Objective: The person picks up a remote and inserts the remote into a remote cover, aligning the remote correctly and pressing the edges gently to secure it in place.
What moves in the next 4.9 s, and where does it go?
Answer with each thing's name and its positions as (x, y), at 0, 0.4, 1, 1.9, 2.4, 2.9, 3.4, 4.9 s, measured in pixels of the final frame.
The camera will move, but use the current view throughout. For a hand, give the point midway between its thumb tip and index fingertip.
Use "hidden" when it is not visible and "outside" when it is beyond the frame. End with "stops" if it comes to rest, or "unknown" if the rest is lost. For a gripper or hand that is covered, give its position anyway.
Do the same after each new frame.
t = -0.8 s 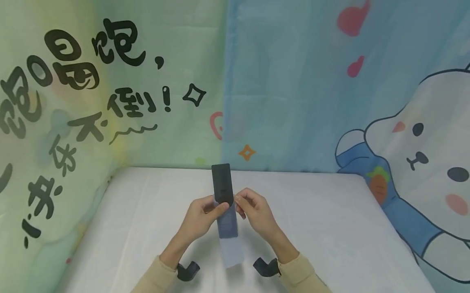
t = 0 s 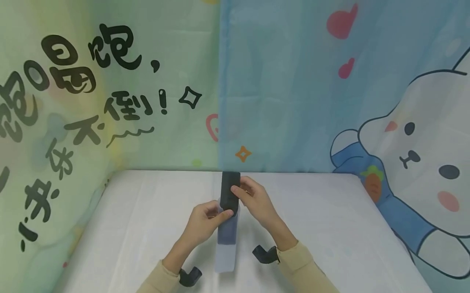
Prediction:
black remote control: (228, 208) (232, 209) (232, 209) (231, 215) (226, 211) (220, 205) (219, 211) (214, 215)
translucent remote cover: (227, 235) (230, 237) (232, 235) (231, 237) (223, 232) (221, 228) (218, 233) (218, 239)
left hand: (246, 210) (243, 206) (238, 207) (237, 203) (245, 210) (239, 205) (239, 203) (225, 181)
right hand: (247, 182) (246, 182) (243, 184) (243, 192) (243, 186) (247, 202) (248, 212) (240, 206)

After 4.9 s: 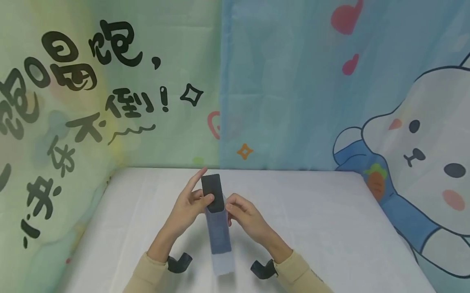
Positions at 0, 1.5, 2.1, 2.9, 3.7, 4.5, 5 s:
black remote control: (216, 213) (215, 220) (213, 215) (215, 216) (216, 223) (219, 220) (223, 214)
left hand: (226, 179) (233, 187) (227, 184) (229, 186) (233, 188) (233, 188) (229, 188)
right hand: (242, 204) (242, 199) (239, 201) (242, 210) (242, 202) (242, 197) (241, 193)

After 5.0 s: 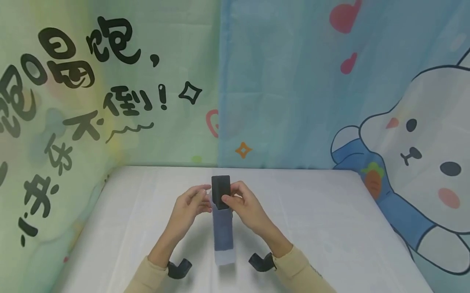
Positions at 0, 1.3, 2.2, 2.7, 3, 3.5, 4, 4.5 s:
black remote control: (222, 212) (222, 224) (224, 219) (213, 213) (212, 216) (213, 217) (217, 221) (226, 214)
translucent remote cover: (223, 229) (224, 239) (225, 233) (214, 227) (212, 229) (213, 230) (218, 233) (230, 224)
left hand: (227, 187) (224, 197) (231, 184) (226, 181) (228, 183) (231, 183) stops
right hand: (239, 191) (233, 190) (238, 181) (241, 195) (239, 206) (242, 206) (243, 196) (245, 190)

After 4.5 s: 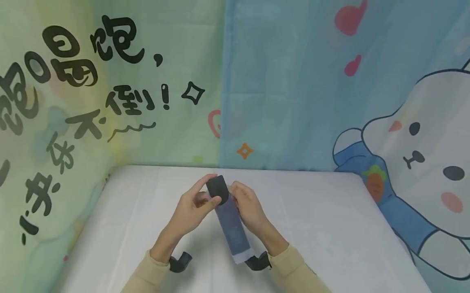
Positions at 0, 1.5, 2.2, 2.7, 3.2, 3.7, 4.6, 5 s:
black remote control: (228, 215) (221, 222) (221, 224) (222, 215) (220, 213) (218, 212) (213, 221) (214, 220)
translucent remote cover: (231, 225) (221, 233) (222, 234) (222, 225) (220, 224) (218, 223) (212, 231) (214, 231)
left hand: (235, 184) (229, 211) (224, 194) (228, 195) (234, 201) (233, 200) (233, 183) (236, 184)
right hand: (247, 191) (238, 186) (232, 185) (235, 182) (240, 179) (242, 205) stops

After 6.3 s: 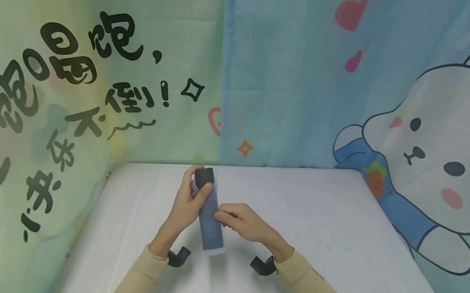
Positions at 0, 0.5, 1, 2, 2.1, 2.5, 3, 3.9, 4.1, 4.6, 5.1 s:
black remote control: (209, 208) (207, 213) (208, 214) (223, 222) (223, 221) (221, 221) (224, 218) (214, 215) (215, 215) (215, 217) (210, 220)
translucent remote cover: (210, 218) (207, 221) (208, 222) (225, 230) (224, 230) (222, 230) (225, 226) (215, 221) (215, 221) (215, 223) (209, 225)
left hand: (224, 173) (228, 177) (225, 179) (226, 213) (227, 212) (224, 201) (229, 203) (235, 194) (235, 194) (236, 196) (234, 200)
right hand: (237, 215) (237, 214) (231, 209) (232, 199) (233, 200) (234, 201) (235, 197) (245, 196) (243, 198) (242, 204) (244, 206)

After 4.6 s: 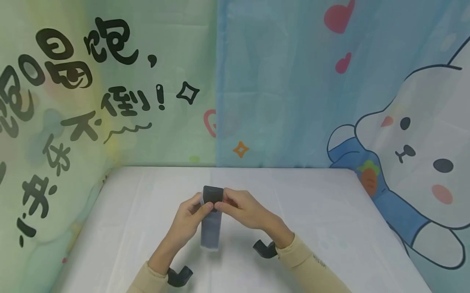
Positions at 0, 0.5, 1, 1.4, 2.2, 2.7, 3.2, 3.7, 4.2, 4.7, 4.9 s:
black remote control: (211, 217) (207, 221) (206, 222) (209, 223) (209, 215) (213, 218) (217, 222) (219, 220) (222, 225) (220, 232) (220, 233)
translucent remote cover: (211, 223) (206, 226) (205, 226) (208, 226) (208, 218) (213, 221) (217, 224) (219, 222) (222, 228) (221, 235) (220, 236)
left hand: (232, 196) (230, 200) (231, 203) (233, 202) (233, 200) (235, 200) (237, 204) (230, 204) (233, 208) (230, 217) (230, 218)
right hand: (238, 204) (240, 206) (243, 200) (245, 190) (243, 192) (238, 196) (238, 197) (239, 196) (238, 198) (235, 204) (235, 206)

